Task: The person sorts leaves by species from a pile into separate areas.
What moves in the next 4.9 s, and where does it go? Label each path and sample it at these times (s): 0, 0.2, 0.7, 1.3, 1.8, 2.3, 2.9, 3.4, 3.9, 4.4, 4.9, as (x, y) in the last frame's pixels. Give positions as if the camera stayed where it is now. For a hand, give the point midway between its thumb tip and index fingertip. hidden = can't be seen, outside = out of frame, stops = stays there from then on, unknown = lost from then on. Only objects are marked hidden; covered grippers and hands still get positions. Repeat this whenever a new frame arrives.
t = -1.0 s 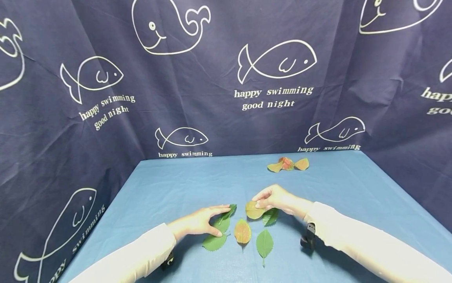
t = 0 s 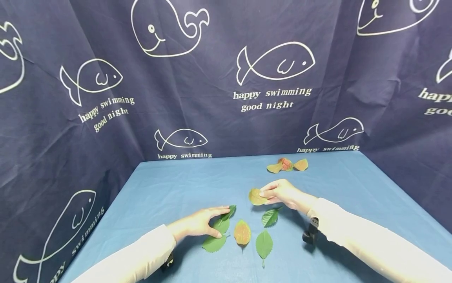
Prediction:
yellow-green leaf: (257, 197) (257, 198) (267, 190) (278, 181) (286, 176) (296, 175) stops
right hand: (264, 195) (266, 196) (274, 188) (287, 180) (297, 177) (307, 175) (308, 175) (307, 173) (311, 173) stops

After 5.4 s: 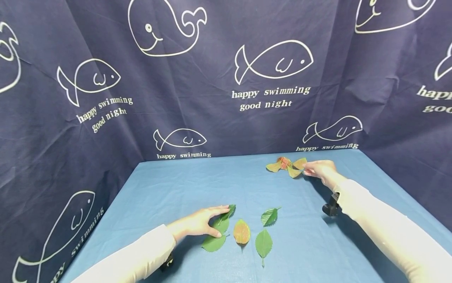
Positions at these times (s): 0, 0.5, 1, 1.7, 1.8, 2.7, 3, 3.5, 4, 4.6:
right hand: (308, 166) (304, 163) (298, 163) (281, 169) (279, 169) (258, 188) (253, 198) (248, 209) (245, 217) (247, 223)

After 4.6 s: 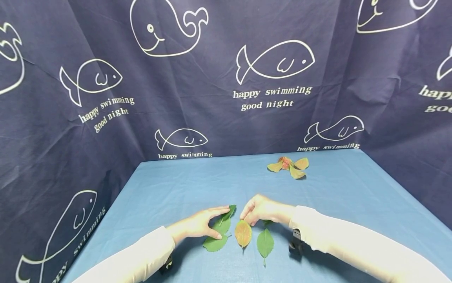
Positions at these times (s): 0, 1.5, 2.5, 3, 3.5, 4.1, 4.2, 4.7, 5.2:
orange-yellow leaf: (243, 233) (244, 221) (259, 194) (272, 183) (277, 175) (283, 171) stops
right hand: (249, 222) (249, 214) (266, 188) (279, 178) (285, 170) (291, 167) stops

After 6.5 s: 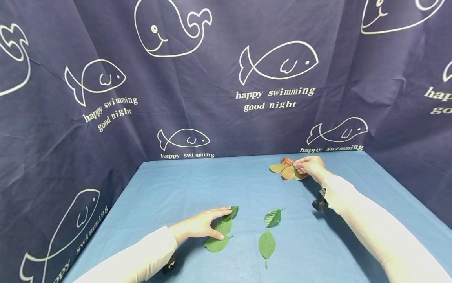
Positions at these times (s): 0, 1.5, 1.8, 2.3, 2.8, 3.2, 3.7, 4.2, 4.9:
dark green ribbed leaf: (273, 218) (273, 218) (273, 218) (273, 218) (273, 218) (273, 218) (274, 219) (274, 220) (266, 207)
right hand: (299, 165) (287, 168) (282, 170) (279, 178) (279, 197) (280, 205) (282, 213) (283, 214) (279, 207)

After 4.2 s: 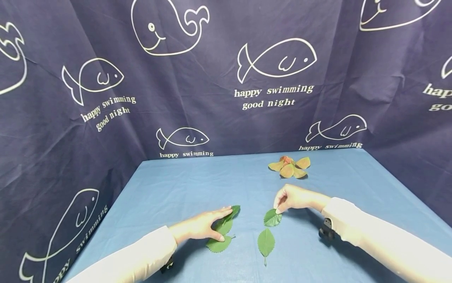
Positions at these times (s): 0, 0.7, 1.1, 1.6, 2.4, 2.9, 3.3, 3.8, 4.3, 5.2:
dark green ribbed leaf: (273, 218) (265, 206) (262, 197) (258, 184) (250, 166) (247, 164) (246, 162) (244, 164) stops
right hand: (282, 212) (278, 205) (275, 200) (269, 189) (259, 171) (256, 169) stops

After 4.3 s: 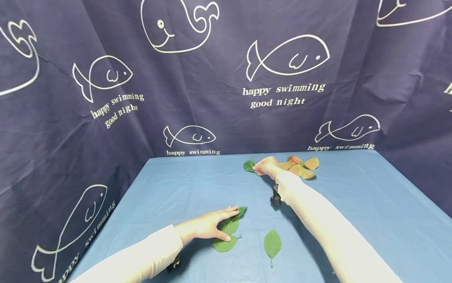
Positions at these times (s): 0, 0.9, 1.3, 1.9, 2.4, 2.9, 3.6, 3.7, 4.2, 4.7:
right hand: (258, 169) (261, 169) (261, 168) (260, 167) (261, 166) (264, 169) (268, 180) (268, 182) (265, 197) (270, 213)

